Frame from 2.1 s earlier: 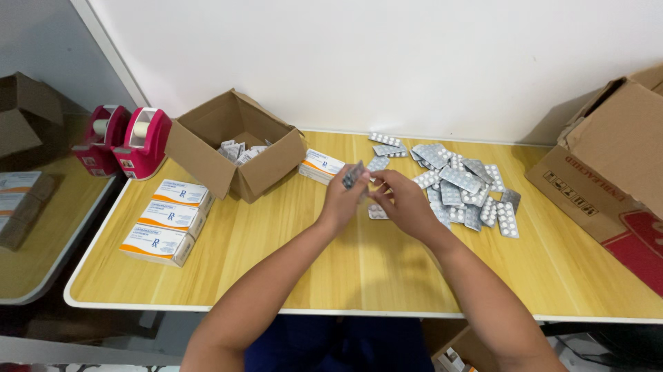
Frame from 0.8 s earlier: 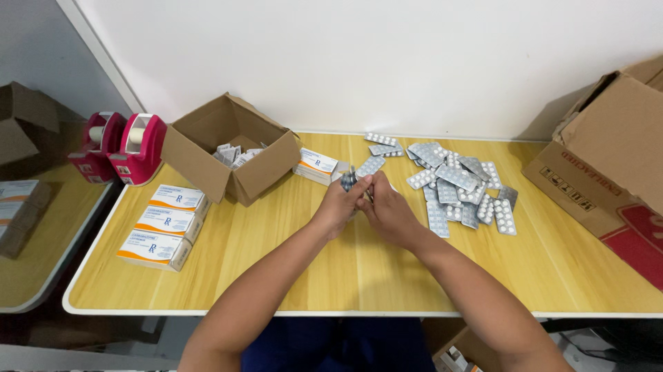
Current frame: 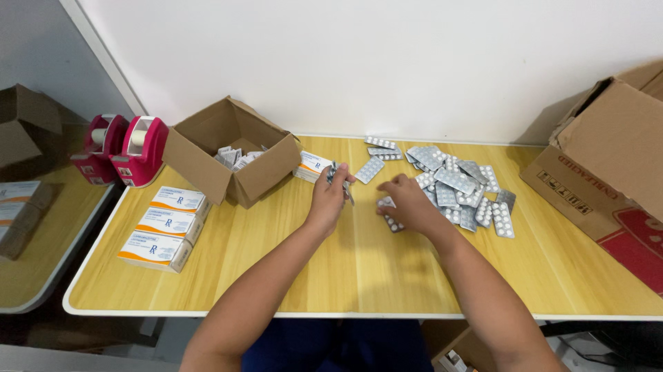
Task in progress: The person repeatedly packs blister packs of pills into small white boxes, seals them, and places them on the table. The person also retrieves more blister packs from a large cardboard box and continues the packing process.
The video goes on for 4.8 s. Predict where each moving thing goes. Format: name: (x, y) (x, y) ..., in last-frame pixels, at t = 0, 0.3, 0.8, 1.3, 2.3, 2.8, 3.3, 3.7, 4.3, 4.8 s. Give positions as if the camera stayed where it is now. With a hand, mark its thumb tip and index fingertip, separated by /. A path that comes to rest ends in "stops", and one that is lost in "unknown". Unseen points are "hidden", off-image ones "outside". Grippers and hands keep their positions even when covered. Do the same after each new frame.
stack of silver blister packs: (337, 178) (337, 177) (360, 191) (344, 177) (351, 185) (340, 178) (340, 180) (337, 180) (337, 178) (342, 175)
silver blister pack of white pills: (391, 214) (396, 209) (375, 195) (351, 179) hidden hidden hidden hidden hidden hidden
silver blister pack of white pills: (423, 181) (423, 181) (423, 181) (416, 179) (370, 189) (352, 178) hidden hidden hidden hidden
left hand: (345, 165)/(350, 176) (351, 169)/(352, 178) (384, 201)/(372, 191) (355, 183)/(344, 165) (376, 192)/(366, 184) (355, 181)/(349, 166) (353, 176)/(346, 164) (351, 176)/(346, 166) (349, 171)/(338, 161) (356, 172)/(348, 166)
right hand: (380, 212)/(379, 189) (383, 205)/(384, 188) (378, 183)/(369, 166) (420, 193)/(402, 177) (379, 182)/(375, 182) (383, 195)/(379, 189) (365, 198)/(364, 185) (364, 192)/(367, 183) (369, 196)/(371, 178) (427, 159)/(430, 160)

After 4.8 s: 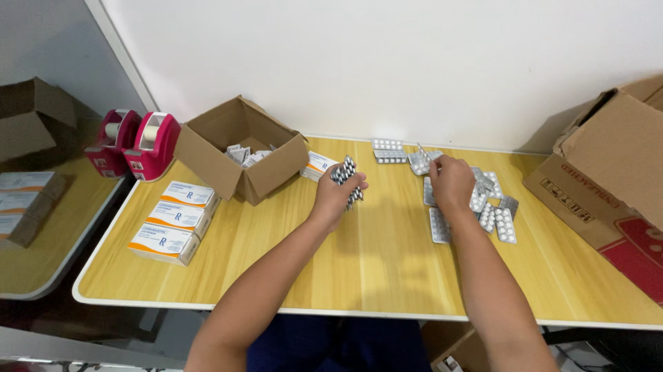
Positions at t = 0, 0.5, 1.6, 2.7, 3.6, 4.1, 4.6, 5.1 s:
stack of silver blister packs: (348, 179) (350, 181) (368, 192) (356, 183) (357, 182) (358, 182) (355, 183) (380, 175)
silver blister pack of white pills: (425, 156) (363, 190) hidden hidden hidden hidden hidden hidden
left hand: (362, 175)/(354, 170) (364, 174)/(357, 172) (383, 197)/(379, 183) (372, 183)/(366, 174) (371, 181)/(363, 174) (370, 181)/(362, 174) (367, 178)/(364, 179) (363, 171)/(346, 156)
right hand: (432, 164)/(435, 165) (367, 200)/(369, 190) (372, 218)/(380, 161) (371, 199)/(372, 183) (369, 200)/(371, 182) (362, 207)/(372, 181) (356, 212)/(369, 182) (371, 189)/(384, 169)

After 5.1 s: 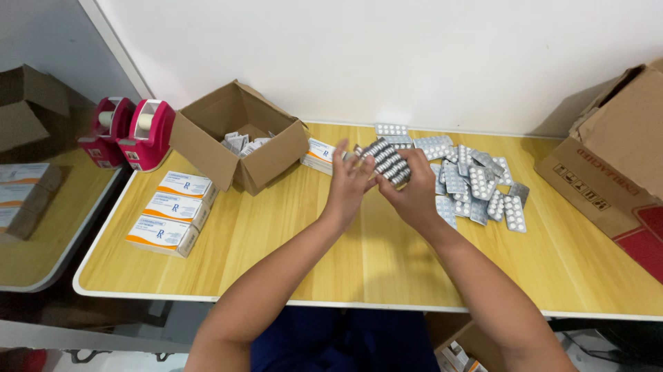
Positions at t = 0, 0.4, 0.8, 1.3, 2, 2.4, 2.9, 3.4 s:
stack of silver blister packs: (386, 162) (366, 181) (402, 153) (390, 162) (386, 163) (388, 163) (380, 176) (388, 168)
small white and orange medicine box: (322, 156) (322, 156) (322, 156) (336, 155) (343, 139) (343, 138) (345, 144) (349, 147)
left hand: (368, 158)/(351, 142) (374, 166)/(365, 152) (369, 172)/(354, 135) (339, 171)/(342, 144) (341, 159)/(342, 130) (338, 160)/(347, 152) (350, 169)/(352, 166) (354, 172)/(358, 169)
right hand: (377, 177)/(391, 156) (362, 198)/(375, 169) (392, 164)/(407, 153) (397, 162)/(390, 167) (393, 167)/(384, 170) (396, 164)/(386, 168) (391, 168)/(383, 175) (400, 161)/(392, 166)

